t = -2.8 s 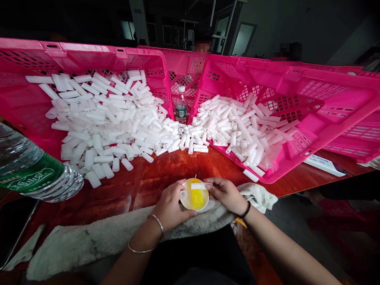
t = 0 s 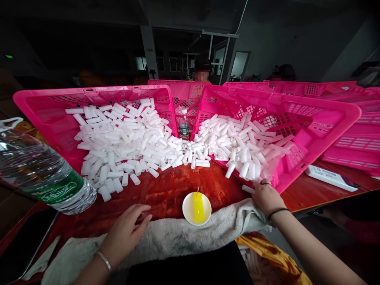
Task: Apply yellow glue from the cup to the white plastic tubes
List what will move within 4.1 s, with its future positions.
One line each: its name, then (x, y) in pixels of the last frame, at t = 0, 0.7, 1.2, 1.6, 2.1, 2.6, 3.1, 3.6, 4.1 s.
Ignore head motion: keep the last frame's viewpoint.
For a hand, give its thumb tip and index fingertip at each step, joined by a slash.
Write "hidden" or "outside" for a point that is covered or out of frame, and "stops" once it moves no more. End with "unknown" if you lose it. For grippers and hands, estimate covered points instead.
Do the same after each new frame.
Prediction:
wide white plastic tube: hidden hidden hidden (175, 182) (165, 194) (165, 208) (163, 208) (162, 202) (162, 202)
narrow white plastic tube: hidden hidden hidden hidden hidden hidden hidden (229, 203) (217, 211)
left hand: (150, 215)/(152, 210) (170, 205)/(180, 190) (185, 177)/(187, 174) (174, 186)/(177, 178) (169, 197)/(169, 191) (165, 210)/(167, 199) (163, 197)/(160, 184) (171, 144)/(168, 140) (163, 162)/(165, 160)
right hand: (255, 191)/(254, 188) (207, 183)/(204, 176) (243, 141)/(251, 140) (224, 153)/(228, 149) (247, 168)/(253, 160) (244, 176)/(239, 167) (228, 185)/(223, 182) (231, 195)/(231, 197) (217, 197)/(213, 203)

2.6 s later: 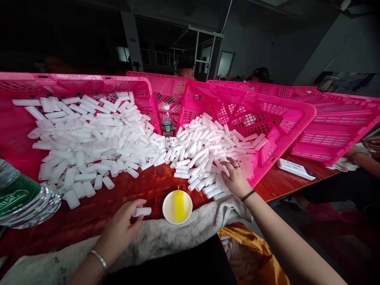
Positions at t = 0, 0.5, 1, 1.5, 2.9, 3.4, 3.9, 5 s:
narrow white plastic tube: hidden hidden (208, 200) (196, 209) (181, 200) (182, 201) (181, 201) hidden
wide white plastic tube: hidden hidden hidden hidden (163, 206) (164, 206) (164, 206) (258, 272)
left hand: (143, 213)/(145, 202) (141, 199)/(139, 185) (152, 142)/(149, 138) (143, 162)/(145, 160) (166, 227)/(165, 207) (169, 231)/(168, 205) (170, 232)/(166, 205) (159, 222)/(161, 202)
right hand: (223, 172)/(219, 164) (209, 182)/(205, 179) (210, 192)/(210, 194) (197, 195)/(193, 201) (188, 205)/(183, 195) (187, 204)/(183, 200) (188, 204)/(184, 204) (256, 247)/(268, 267)

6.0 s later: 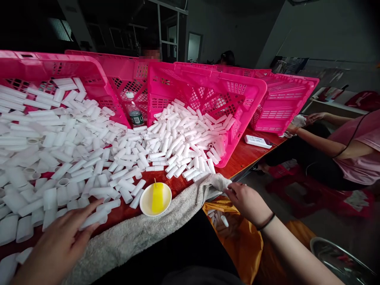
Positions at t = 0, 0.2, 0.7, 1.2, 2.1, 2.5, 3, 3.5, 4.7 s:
wide white plastic tube: (95, 218) (120, 221) (116, 231) (138, 203) (139, 204) (131, 203) (157, 222) hidden hidden
narrow white plastic tube: hidden hidden (162, 191) (160, 194) (162, 197) (160, 193) (170, 211) hidden hidden
wide white plastic tube: hidden hidden hidden hidden hidden hidden hidden (97, 216) (144, 202)
left hand: (93, 220)/(103, 202) (125, 226)/(128, 212) (116, 238)/(130, 223) (154, 221)/(148, 193) (154, 223)/(148, 194) (142, 206)/(144, 198) (170, 221)/(166, 236) (98, 217)/(104, 212) (154, 224)/(149, 195)
right hand: (226, 188)/(230, 194) (208, 169)/(200, 170) (170, 196)/(164, 190) (169, 197)/(161, 195) (171, 199)/(166, 201) (168, 193)/(167, 188) (163, 202)/(169, 216) (213, 188)/(213, 192) (169, 202)/(162, 201)

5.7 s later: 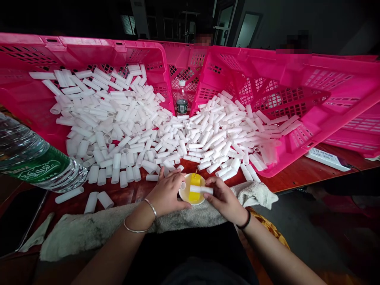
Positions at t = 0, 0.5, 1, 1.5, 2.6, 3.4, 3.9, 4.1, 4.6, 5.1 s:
wide white plastic tube: (182, 186) (179, 181) (196, 196) (208, 209) hidden hidden hidden hidden hidden hidden
narrow white plastic tube: (201, 190) (206, 184) (212, 195) (216, 203) hidden hidden hidden hidden hidden hidden
wide white plastic tube: hidden hidden hidden hidden (147, 185) (184, 184) (184, 184) (184, 183) (179, 180) (197, 200)
narrow white plastic tube: hidden hidden hidden hidden (227, 175) (201, 194) (199, 193) (200, 193) (202, 190) (212, 197)
left hand: (189, 208)/(188, 180) (180, 185)/(185, 180) (194, 200)/(197, 190) (211, 213)/(208, 222) (151, 188)/(149, 182) (192, 215)/(188, 178) (190, 212)/(187, 178) (190, 211)/(187, 178) (183, 187)/(183, 178) (199, 205)/(199, 202)
right hand: (205, 193)/(204, 187) (212, 190)/(213, 185) (211, 195)/(210, 193) (213, 192)/(220, 208) (226, 180)/(222, 173) (207, 196)/(200, 190) (207, 196)/(202, 192) (206, 197)/(202, 189) (209, 195)/(206, 192) (214, 188)/(212, 197)

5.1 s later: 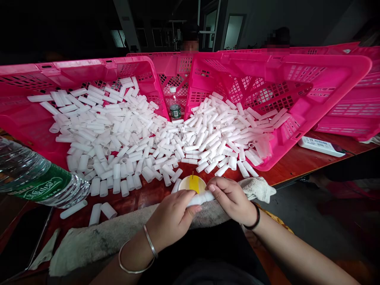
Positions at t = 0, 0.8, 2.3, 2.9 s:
left hand: (198, 205)/(198, 202) (176, 195)/(178, 188) (193, 211)/(186, 186) (193, 210)/(185, 188)

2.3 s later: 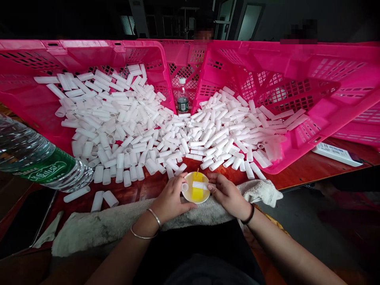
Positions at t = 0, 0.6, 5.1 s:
left hand: (195, 207)/(190, 181) (194, 207)/(188, 184) (123, 227)/(127, 214)
right hand: (208, 188)/(205, 180) (209, 196)/(205, 191) unknown

